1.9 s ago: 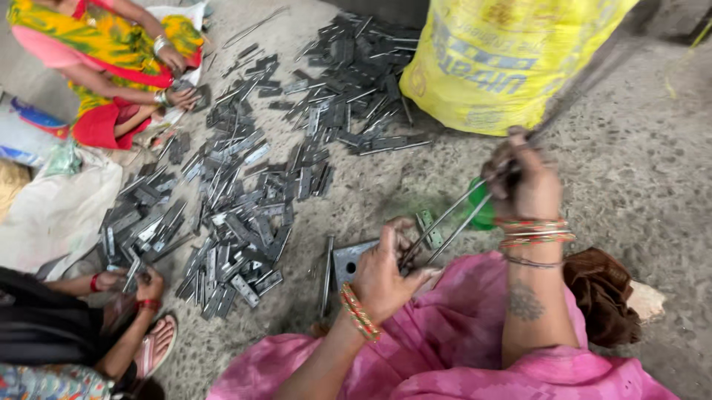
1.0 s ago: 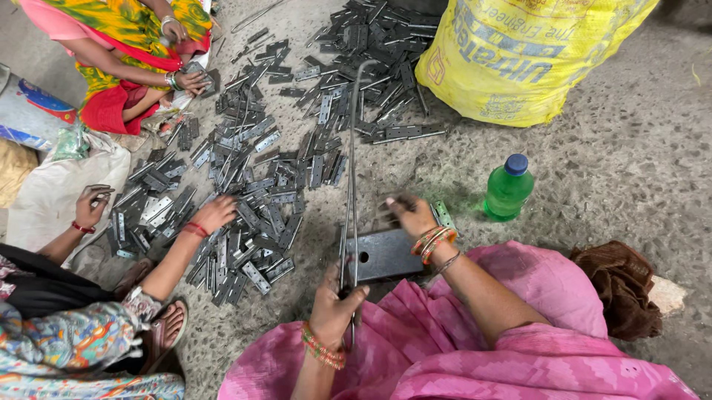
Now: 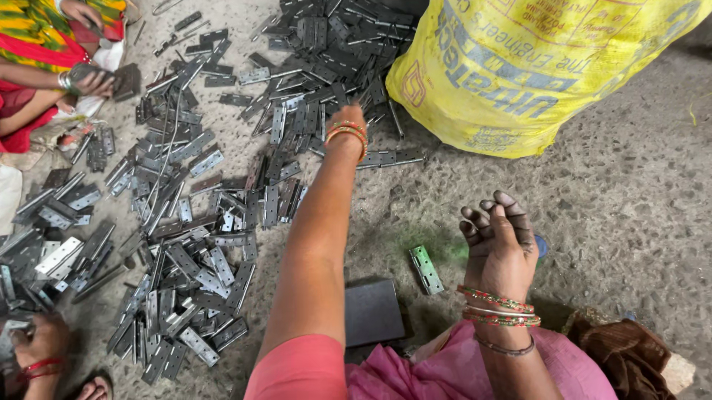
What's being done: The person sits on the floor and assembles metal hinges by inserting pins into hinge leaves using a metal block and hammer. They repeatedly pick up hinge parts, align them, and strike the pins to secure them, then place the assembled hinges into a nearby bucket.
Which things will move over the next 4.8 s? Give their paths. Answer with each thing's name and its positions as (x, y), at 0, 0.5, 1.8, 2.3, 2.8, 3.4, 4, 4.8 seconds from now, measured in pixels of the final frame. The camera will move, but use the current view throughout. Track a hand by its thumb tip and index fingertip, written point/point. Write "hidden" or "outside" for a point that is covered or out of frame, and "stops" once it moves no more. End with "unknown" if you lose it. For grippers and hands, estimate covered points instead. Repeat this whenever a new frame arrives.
long bent metal wire hook: (365, 89) (325, 191) (331, 110) (311, 231) (328, 151) (335, 163) (335, 191) (311, 260)
bunch of steel hinges: (334, 89) (340, 110) (344, 127) (342, 154) (339, 163) (344, 163) (355, 186) (349, 196)
left hand: (352, 117)/(353, 116) (305, 254)/(301, 219) (323, 163)/(322, 158) (299, 306)/(288, 262) (318, 230)/(304, 198) (317, 229)/(313, 200) (322, 258)/(312, 224) (293, 325)/(279, 286)
right hand: (501, 210)/(500, 197) (495, 202)/(496, 191) (579, 205)/(585, 195) (571, 201)/(577, 191) (560, 197)/(568, 188) (560, 197)/(564, 187) (558, 193)/(560, 184) (555, 188)/(563, 179)

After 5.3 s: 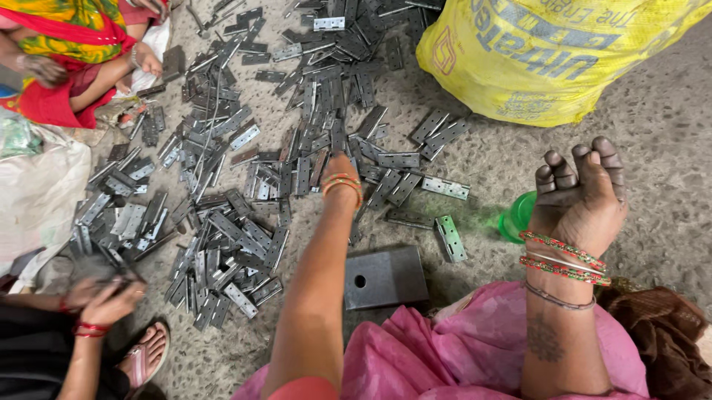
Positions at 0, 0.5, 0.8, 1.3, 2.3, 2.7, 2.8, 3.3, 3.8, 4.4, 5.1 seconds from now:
long bent metal wire hook: (343, 111) (377, 217) (313, 187) (349, 158) (366, 192) (362, 211) (340, 201) (351, 231) (351, 186) (373, 100) (339, 120)
bunch of steel hinges: (384, 161) (382, 165) (384, 162) (383, 158) (388, 159) (391, 158) (391, 159) (388, 165) (398, 166) (403, 161) (403, 161)
left hand: (342, 166)/(342, 170) (370, 276)/(360, 242) (327, 240)/(304, 214) (373, 217)/(360, 200) (380, 236)/(363, 217) (376, 275)/(358, 244) (355, 255)/(334, 229) (362, 302)/(341, 270) (353, 266)/(336, 229) (366, 154)/(362, 143) (341, 192)/(326, 172)
right hand: (596, 155)/(603, 145) (597, 153)/(606, 143) (599, 156)/(606, 144) (601, 156)/(606, 145) (604, 155)/(612, 143) (614, 154)/(622, 139) (614, 152)/(622, 139) (624, 153)/(630, 142) (615, 163)/(624, 148) (622, 163)/(629, 151) (609, 159)/(617, 147)

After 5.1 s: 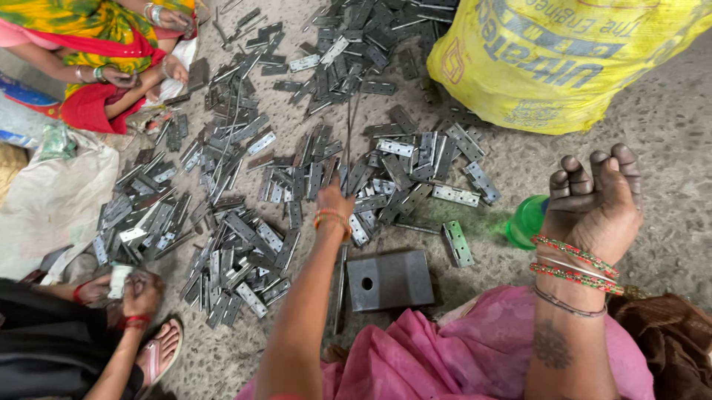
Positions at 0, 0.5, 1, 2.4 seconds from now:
long bent metal wire hook: (352, 128) (359, 129) (354, 128) (368, 186)
left hand: (352, 198)/(338, 178) (350, 190)/(342, 177) (353, 197)/(341, 182) (359, 242)/(350, 214)
right hand: (616, 165)/(624, 153) (635, 171)/(645, 157) (625, 171)/(633, 158) (634, 170)/(642, 156)

